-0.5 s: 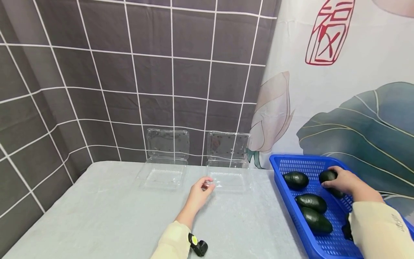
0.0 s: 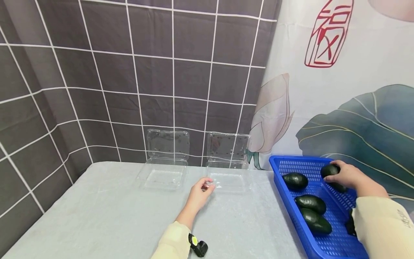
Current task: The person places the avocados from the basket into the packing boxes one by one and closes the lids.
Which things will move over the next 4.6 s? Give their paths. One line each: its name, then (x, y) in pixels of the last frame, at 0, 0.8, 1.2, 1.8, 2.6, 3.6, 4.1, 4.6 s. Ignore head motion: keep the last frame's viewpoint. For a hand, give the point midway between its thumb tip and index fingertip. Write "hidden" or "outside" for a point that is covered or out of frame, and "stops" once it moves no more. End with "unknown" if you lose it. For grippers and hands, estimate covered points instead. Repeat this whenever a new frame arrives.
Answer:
dark green avocado: hidden (328, 171) (327, 170) (326, 169) (322, 164) (311, 155) (305, 153) (300, 152)

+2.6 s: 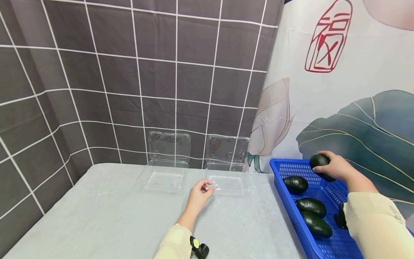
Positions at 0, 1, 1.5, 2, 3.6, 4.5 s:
dark green avocado: (322, 167) (311, 158) (306, 156) (300, 155) (283, 152) (278, 153)
right hand: (322, 162) (310, 154) (304, 153) (299, 151) (282, 150) (276, 150)

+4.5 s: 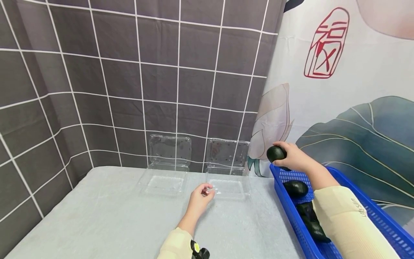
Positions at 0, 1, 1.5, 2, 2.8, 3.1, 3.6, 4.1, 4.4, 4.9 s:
dark green avocado: (278, 156) (271, 158) (268, 157) (266, 157) (261, 158) (259, 158) (256, 159) (253, 162) (251, 163) (248, 163)
right hand: (276, 154) (270, 156) (268, 156) (265, 156) (261, 157) (259, 157) (256, 158) (252, 160) (250, 162) (246, 162)

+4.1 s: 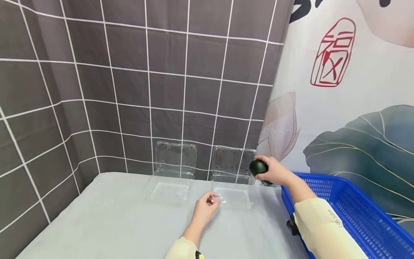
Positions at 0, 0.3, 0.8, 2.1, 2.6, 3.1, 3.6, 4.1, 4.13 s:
dark green avocado: (259, 170) (257, 171) (254, 170) (244, 174) (243, 181) (241, 189) stops
right hand: (259, 168) (256, 170) (252, 169) (243, 172) (242, 180) (240, 188) stops

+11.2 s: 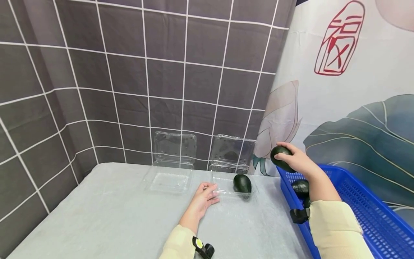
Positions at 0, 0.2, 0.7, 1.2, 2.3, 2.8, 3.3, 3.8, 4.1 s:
dark green avocado: (283, 159) (282, 158) (277, 156) (275, 153) (263, 153) (257, 153) (253, 155) (251, 155) (247, 156)
right hand: (279, 149) (278, 148) (274, 146) (276, 145) (264, 145) (258, 147) (254, 147) (252, 147) (247, 148)

